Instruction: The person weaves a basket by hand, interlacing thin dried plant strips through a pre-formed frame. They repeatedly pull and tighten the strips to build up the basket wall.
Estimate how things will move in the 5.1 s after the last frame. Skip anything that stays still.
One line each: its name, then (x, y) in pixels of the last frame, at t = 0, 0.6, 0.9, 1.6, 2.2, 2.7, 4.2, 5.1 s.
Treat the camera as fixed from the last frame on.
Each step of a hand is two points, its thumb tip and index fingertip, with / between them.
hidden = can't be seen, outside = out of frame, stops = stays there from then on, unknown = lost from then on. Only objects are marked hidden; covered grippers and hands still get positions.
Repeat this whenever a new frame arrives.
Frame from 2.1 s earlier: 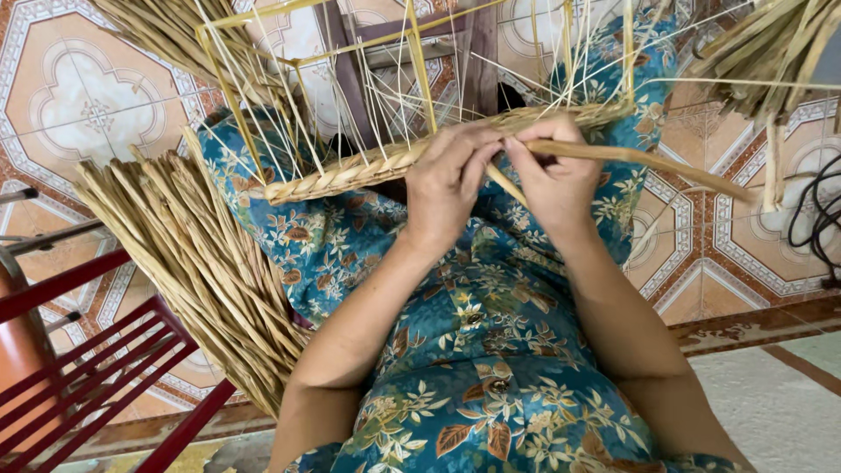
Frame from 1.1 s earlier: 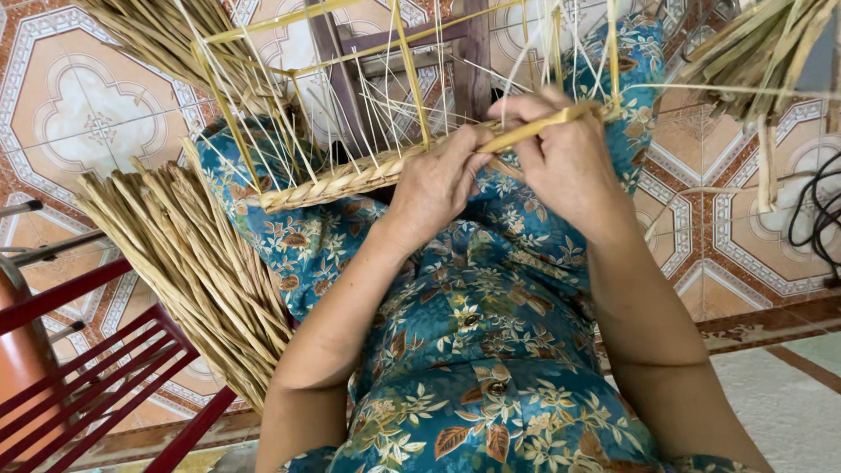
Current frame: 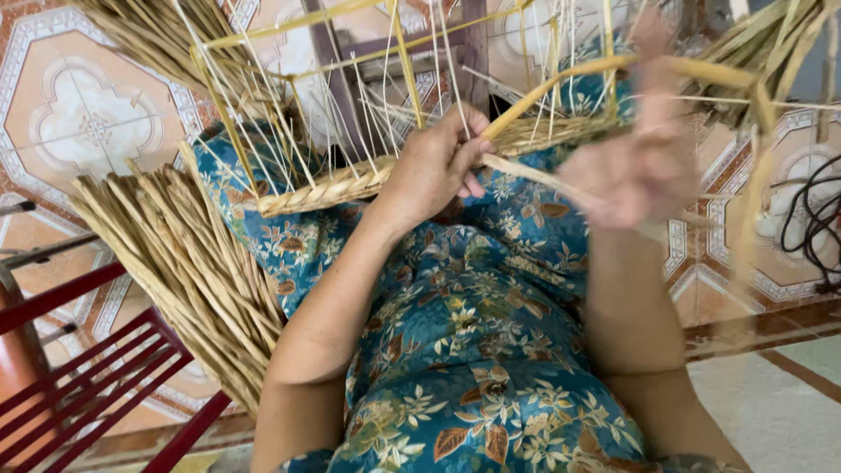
yellow-framed partly woven basket: (411, 97) (421, 95) (420, 95) (413, 92) (412, 94) (417, 91) (396, 87) (383, 105)
dried plant strip: (545, 180) (584, 203) (582, 180) (578, 121) (504, 59) (622, 134) (614, 114) (614, 114)
dried plant strip: (657, 63) (663, 153) (673, 177) (561, 190) (539, 187) (535, 163) (506, 173) (555, 220)
dried plant strip: hidden hidden hidden hidden hidden hidden (155, 237) (728, 232)
left hand: (488, 138)/(487, 132) (504, 137)/(510, 122) (512, 148)/(508, 125) (508, 130)/(499, 125) (494, 119)/(492, 113) (534, 123)/(538, 110) (163, 241)/(173, 240) (472, 192)/(472, 167)
right hand: (563, 124)/(543, 120) (526, 134)/(540, 135) (524, 138)/(538, 137) (610, 122)/(562, 127) (543, 135)/(523, 133) (535, 114)/(549, 110) (521, 200)/(515, 210) (803, 218)/(800, 200)

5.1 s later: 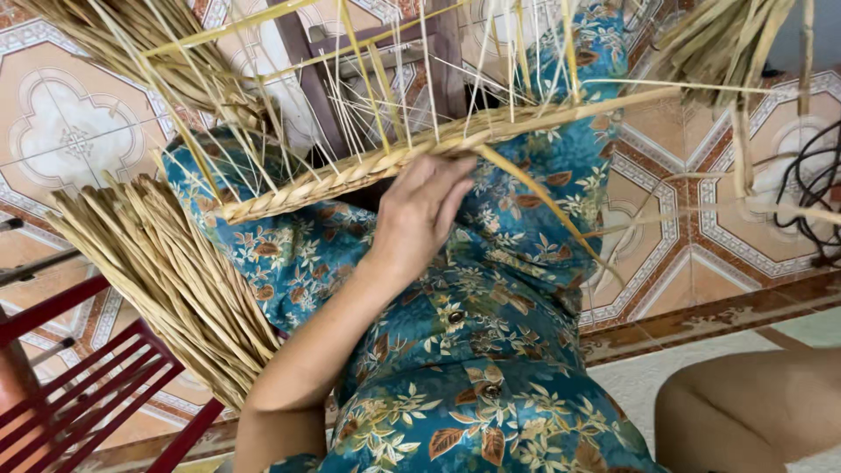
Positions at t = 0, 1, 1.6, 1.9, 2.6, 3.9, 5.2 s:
dried plant strip: (552, 204) (552, 204) (517, 165) (572, 125) (564, 66) (569, 119) (556, 150)
dried plant strip: (736, 208) (504, 127) (548, 130) (555, 154) (540, 148) (614, 78) (589, 241)
left hand: (471, 183)/(470, 157) (490, 155)/(479, 149) (492, 117)/(481, 108) (518, 123)/(516, 123) (504, 113)/(499, 112) (532, 114)/(520, 113) (535, 111)/(527, 107)
right hand: (813, 188)/(809, 171) (505, 136)/(503, 109) (515, 186)/(529, 169) (575, 137)/(578, 126) (536, 119)/(534, 82) (593, 140)/(591, 131) (571, 125)/(573, 103)

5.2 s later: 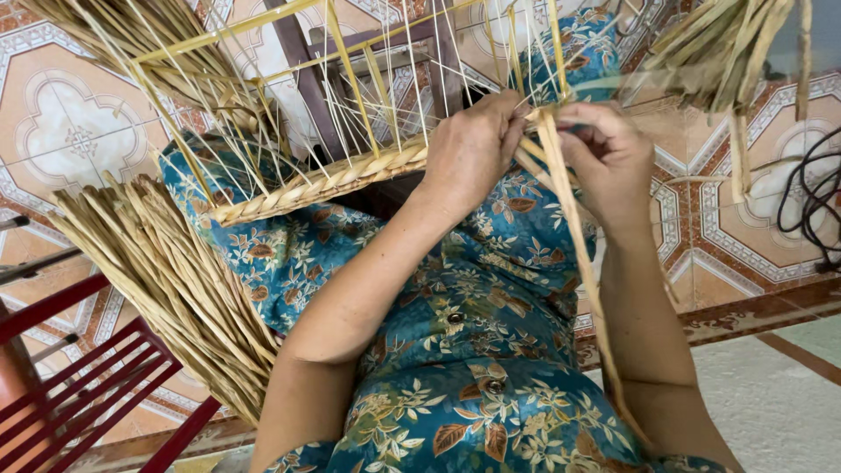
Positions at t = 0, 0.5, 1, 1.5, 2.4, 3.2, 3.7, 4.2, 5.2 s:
dried plant strip: (545, 158) (544, 152) (559, 163) (559, 163) (556, 166) (589, 116) (605, 94) (610, 109) hidden
dried plant strip: (578, 250) (558, 268) (630, 121) (636, 113) (597, 122) (620, 41) (630, 39) (699, 90) (653, 57)
left hand: (523, 119)/(515, 116) (526, 122)/(517, 115) (540, 111)/(543, 107) (389, 189)/(373, 150) (524, 154)/(517, 112) (529, 119)/(515, 112) (543, 100)/(537, 104) (530, 125)/(520, 94) (566, 116)/(550, 110)
right hand: (559, 133)/(561, 111) (538, 122)/(539, 98) (667, 80)/(608, 105) (646, 69)/(603, 102) (604, 139)/(572, 132) (557, 135)/(555, 122) (564, 112)/(563, 99) (558, 100)/(575, 99) (596, 88)/(588, 75)

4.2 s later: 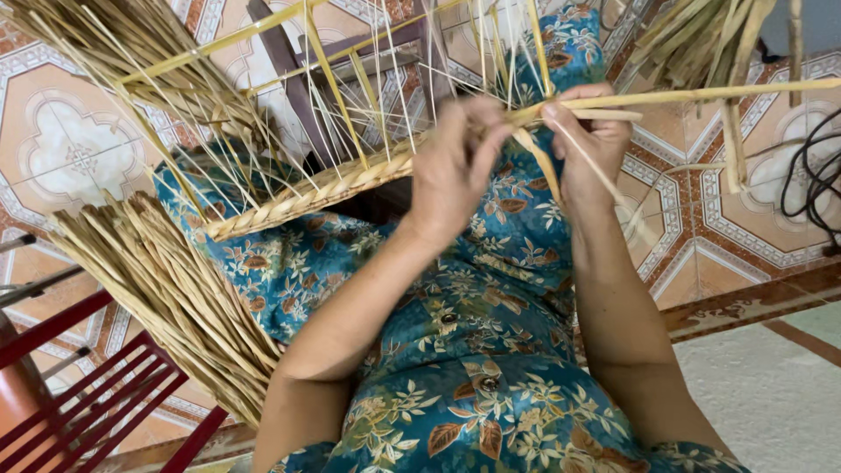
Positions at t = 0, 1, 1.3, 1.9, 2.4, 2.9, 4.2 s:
dried plant strip: (683, 95) (637, 64) (607, 16) (566, 49) (632, 58) (689, 102) (644, 68)
left hand: (518, 135)/(506, 105) (554, 123)/(537, 118) (547, 107)/(533, 95) (528, 103)/(519, 74) (528, 148)/(550, 102) (523, 103)/(539, 77) (558, 73)/(541, 56)
right hand: (546, 107)/(562, 106) (582, 95)/(574, 82) (536, 70)/(547, 49) (575, 83)/(565, 57) (637, 71)/(630, 64) (663, 113)/(641, 111) (581, 111)/(573, 107)

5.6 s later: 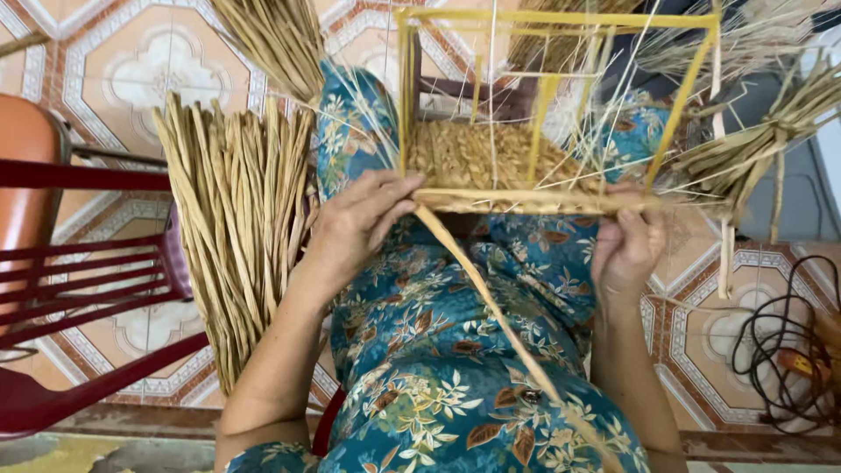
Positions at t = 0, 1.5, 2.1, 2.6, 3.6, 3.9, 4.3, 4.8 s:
yellow-framed partly woven basket: (532, 118) (520, 123) (511, 119) (499, 119) (496, 124) (496, 124) (508, 129) (511, 134)
dried plant strip: (513, 335) (498, 319) (486, 304) (469, 304) (469, 304) (469, 304) (502, 303) (504, 313)
dried plant strip: hidden hidden hidden hidden (499, 217) (601, 242) (671, 319) (514, 244)
left hand: (415, 206)/(420, 177) (420, 200)/(412, 190) (435, 213)/(443, 194) (332, 167)/(325, 144) (373, 294)/(378, 283) (456, 309)/(455, 289) (433, 208)/(428, 180) (440, 212)/(433, 203)
right hand: (625, 201)/(629, 188) (483, 209)/(479, 209) (444, 210)/(457, 197) (478, 221)/(463, 202) (527, 244)/(510, 172) (637, 231)/(615, 210) (750, 320)/(745, 299) (516, 249)/(504, 226)

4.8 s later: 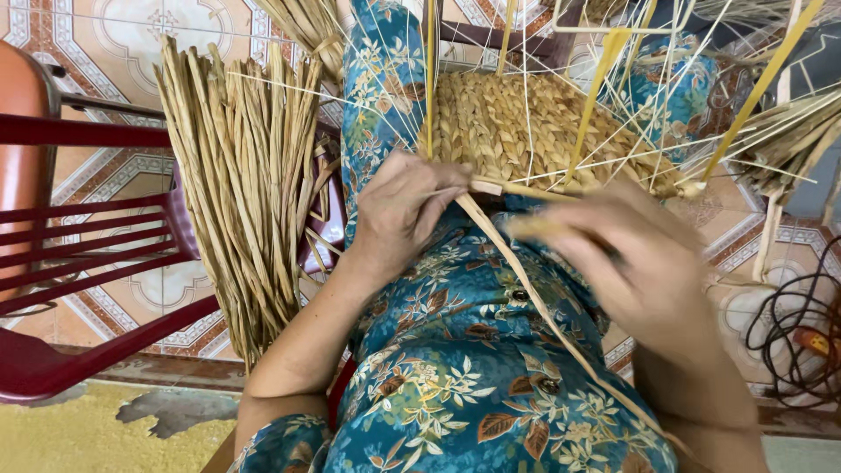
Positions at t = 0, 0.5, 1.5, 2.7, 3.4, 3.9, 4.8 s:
yellow-framed partly woven basket: (562, 100) (551, 97) (558, 98) (568, 105) (571, 104) (584, 102) (581, 97)
dried plant strip: (545, 313) (532, 311) (536, 321) (562, 342) (577, 334) (558, 77) (560, 166)
dried plant strip: (552, 229) (622, 240) (618, 227) (558, 275) (588, 292) (555, 228) (568, 243)
left hand: (466, 186)/(460, 176) (454, 206)/(446, 193) (461, 179)/(451, 173) (473, 200)/(475, 189) (473, 189)/(473, 174) (481, 143)/(478, 139) (502, 144)/(510, 139)
right hand: (553, 234)/(543, 208) (475, 193)/(475, 151) (485, 197)/(481, 172) (523, 187)/(531, 183) (484, 177)/(485, 165) (559, 137)/(575, 112) (557, 174)/(569, 163)

